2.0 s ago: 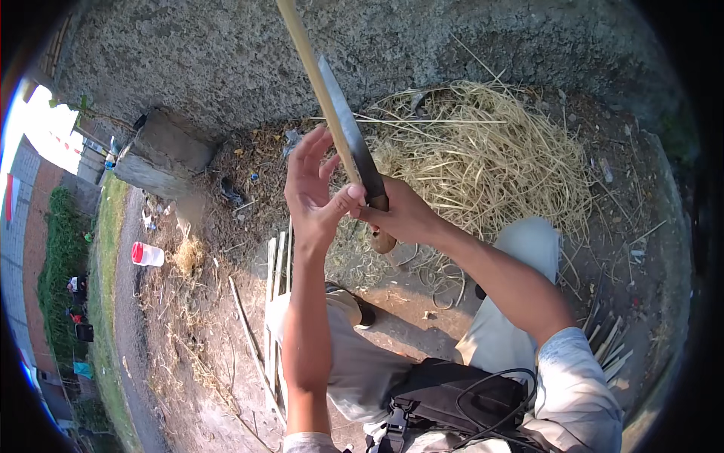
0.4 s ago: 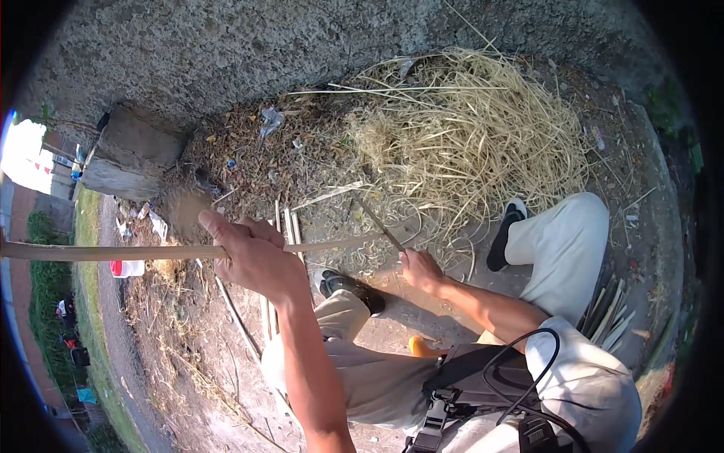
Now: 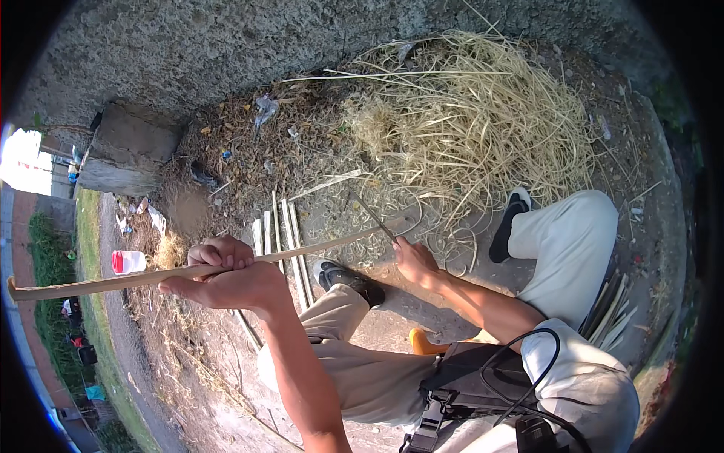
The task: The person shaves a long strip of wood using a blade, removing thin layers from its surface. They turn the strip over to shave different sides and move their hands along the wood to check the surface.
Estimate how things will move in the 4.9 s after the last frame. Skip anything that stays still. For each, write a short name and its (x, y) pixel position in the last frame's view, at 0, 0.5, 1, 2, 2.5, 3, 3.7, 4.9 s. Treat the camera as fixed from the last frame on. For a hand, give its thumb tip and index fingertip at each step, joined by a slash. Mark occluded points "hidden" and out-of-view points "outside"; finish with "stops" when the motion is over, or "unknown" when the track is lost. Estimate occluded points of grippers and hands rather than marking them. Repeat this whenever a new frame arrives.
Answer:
long bamboo strip: (255, 262) (260, 261) (262, 257) (251, 255) (261, 253) (265, 245) (272, 244) (275, 241)
machete with wooden handle: (384, 228) (385, 224) (380, 222) (353, 227) (357, 221) (356, 219) (386, 225) (370, 221)
left hand: (159, 288)/(212, 270) (157, 295)/(212, 273) (159, 289)/(213, 270) (153, 283)/(201, 268) (159, 279)/(213, 264) (162, 268)/(218, 254) (162, 271)/(226, 256) (159, 268)/(223, 250)
right hand: (394, 246)/(396, 244) (407, 257)/(397, 229) (402, 255)/(394, 226) (382, 266)/(368, 233) (383, 260)/(370, 227) (385, 260)/(372, 226) (408, 259)/(397, 230) (400, 261)/(386, 231)

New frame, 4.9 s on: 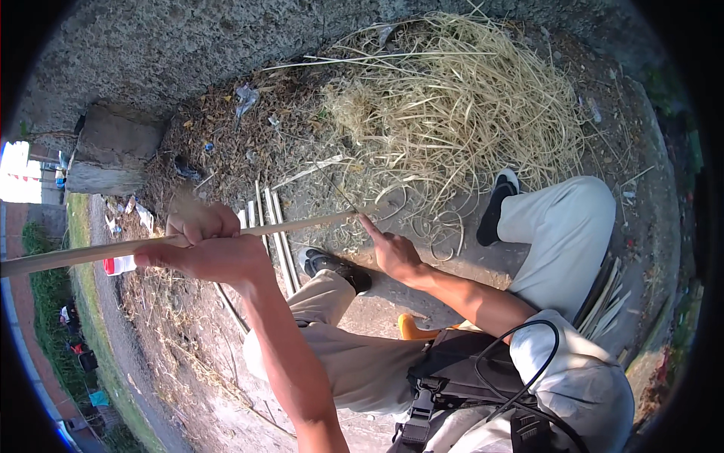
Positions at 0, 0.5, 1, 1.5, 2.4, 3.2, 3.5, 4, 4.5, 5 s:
long bamboo strip: (246, 232) (248, 232) (253, 229) (252, 226) (254, 221) (284, 234) (266, 241) (275, 242) (276, 241) (269, 238)
machete with wooden handle: (352, 206) (353, 207) (370, 215) (405, 223) (408, 222) (375, 219) (340, 226) (355, 216) (351, 220) (384, 223)
left hand: (134, 266)/(195, 244) (135, 262)/(198, 244) (134, 259)/(201, 242) (133, 259)/(196, 239) (129, 242)/(191, 226) (190, 227)/(220, 256) (173, 217)/(203, 252) (186, 218)/(216, 229) (188, 219)/(203, 192) (181, 217)/(210, 239)
right hand: (385, 246)/(368, 216) (386, 249)/(371, 218) (403, 247)/(384, 222) (424, 253)/(409, 225) (429, 258)/(417, 234) (387, 249)/(389, 245) (362, 254)/(367, 253) (370, 245)/(375, 250) (375, 246)/(381, 249) (388, 236)/(392, 238)

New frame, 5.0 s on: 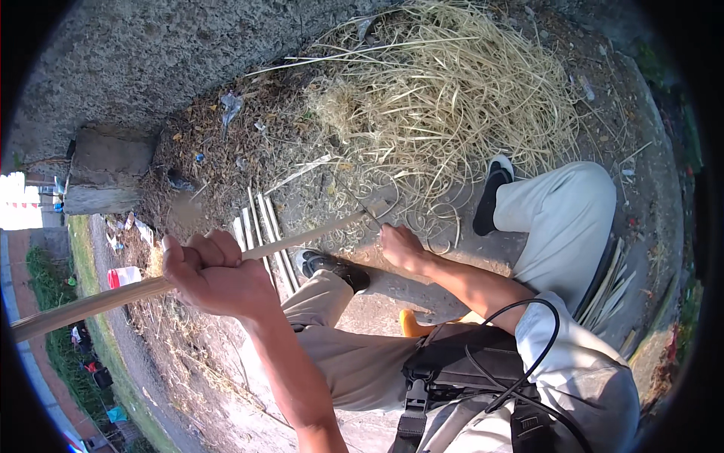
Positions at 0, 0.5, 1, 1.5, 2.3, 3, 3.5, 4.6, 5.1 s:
long bamboo strip: (249, 255) (250, 253) (239, 243) (165, 179) outside (407, 41) (377, 65) (387, 54) (388, 50)
machete with wooden handle: (376, 221) (360, 212) (357, 209) (335, 123) outside outside (499, 12) (501, 40) (522, 30)
left hand: (163, 243)/(193, 262) (161, 250)/(183, 246) (154, 230)/(184, 256) (190, 152)/(217, 164) (359, 112)/(309, 98) (334, 108)/(311, 119) (312, 109)/(296, 128) (245, 143)/(242, 132) (230, 143)/(226, 139)
right hand: (380, 234)/(385, 236) (377, 246)/(384, 248) (371, 233)/(376, 241) (340, 194)/(352, 181) outside/(472, 3) outside (459, 7)/(458, 14) (516, 8)/(513, 11) (531, 12)/(529, 18)

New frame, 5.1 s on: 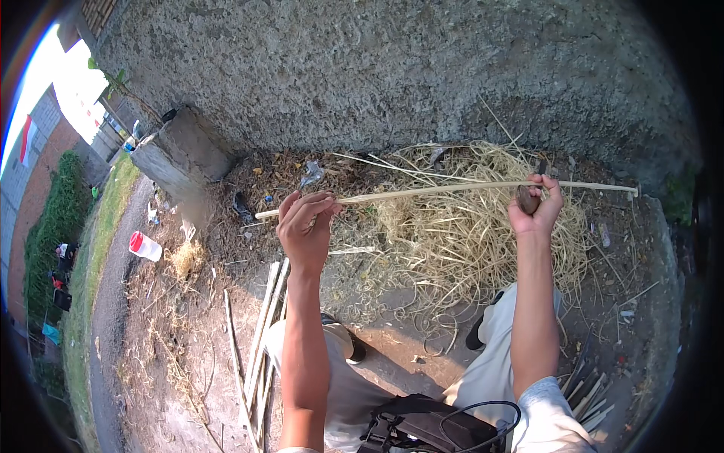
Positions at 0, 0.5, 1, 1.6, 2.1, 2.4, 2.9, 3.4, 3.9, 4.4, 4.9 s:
long bamboo strip: (441, 189) (446, 189) (456, 187) (483, 188) (476, 187) (477, 189) (478, 192) (466, 193) (433, 193) (306, 245) (326, 218)
machete with wooden handle: (534, 187) (548, 171) (557, 159) (551, 158) (556, 159) (555, 161) (549, 164) (541, 162) (525, 172) (420, 256) (426, 292)
left hand: (332, 205)/(332, 202) (333, 208)/(331, 206) (325, 208)/(320, 205) (325, 213)/(325, 198) (320, 208)/(315, 196) (327, 208)/(322, 200) (253, 200)/(218, 212) (232, 211)/(229, 205) (205, 222)/(223, 212) (56, 233)/(88, 261) (187, 48)/(219, 72)
right hand: (544, 173)/(541, 177) (553, 171)/(550, 177) (557, 181)/(554, 173) (545, 186)/(543, 172) (545, 186)/(543, 175) (546, 186)/(544, 174) (543, 189)/(538, 177) (535, 187)/(529, 172) (511, 170)/(509, 172) (413, 234)/(409, 255) (455, 301)/(450, 297)

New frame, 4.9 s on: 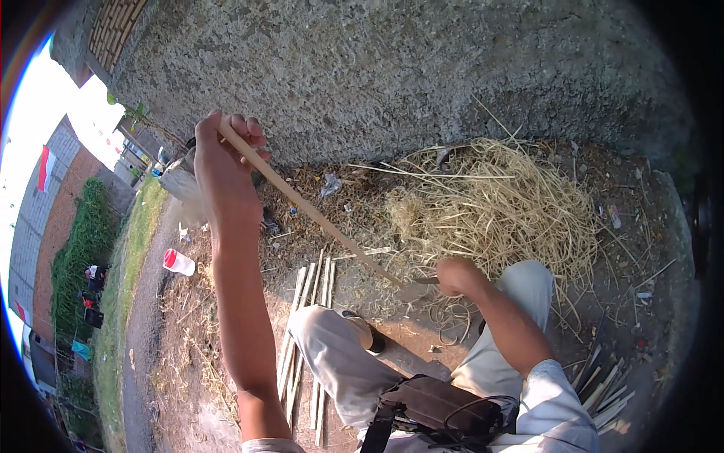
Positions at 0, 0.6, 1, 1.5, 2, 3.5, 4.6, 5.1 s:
long bamboo strip: (317, 215) (312, 210) (342, 211) (329, 211) (331, 218) (325, 210) (334, 212) (315, 209)
machete with wooden handle: (429, 281) (338, 183) (365, 194) (356, 201) (344, 211) (336, 215) (356, 216) (333, 233)
left hand: (212, 114)/(236, 127) (230, 107)/(248, 105) (259, 83)/(283, 78) (242, 90)/(248, 82) (243, 89)/(235, 92) (239, 93)/(218, 103) (230, 92)/(206, 101) (221, 101)/(201, 107)
right hand: (455, 287)/(451, 284) (358, 195)/(361, 225) (377, 203)/(371, 227) (363, 230)/(364, 243) (357, 239)/(359, 202) (349, 242)/(350, 194) (361, 236)/(364, 197) (347, 245)/(345, 203)

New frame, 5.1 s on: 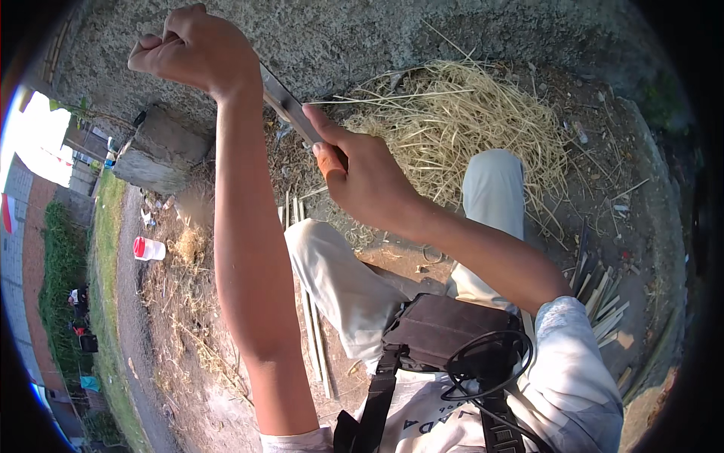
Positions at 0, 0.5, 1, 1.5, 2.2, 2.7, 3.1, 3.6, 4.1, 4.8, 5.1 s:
long bamboo strip: (278, 110) (280, 102) (305, 118) (315, 121) (311, 120) (303, 121) (318, 110) (313, 113) (304, 124) (300, 127) (308, 119)
machete with wooden handle: (302, 122) (306, 96) (317, 98) (331, 88) (333, 119) (319, 84) (335, 98) (325, 82) (329, 132) (322, 131) (315, 109)
left hand: (175, 18)/(154, 29) (195, 2)/outside outside outside (191, 4)/(217, 2) (174, 16)/(214, 16) outside outside (190, 5)/(212, 1) (173, 16)/(200, 11) (184, 6)/(211, 2)
right hand: (319, 130)/(311, 92) (318, 110)/(309, 92) (327, 105)/(335, 132) (344, 91)/(344, 98) (341, 131)/(355, 164) (339, 109)/(335, 138) (341, 120)/(351, 148) (340, 113)/(348, 146) (332, 145)/(343, 171) (328, 134)/(336, 137) (340, 119)/(318, 96)

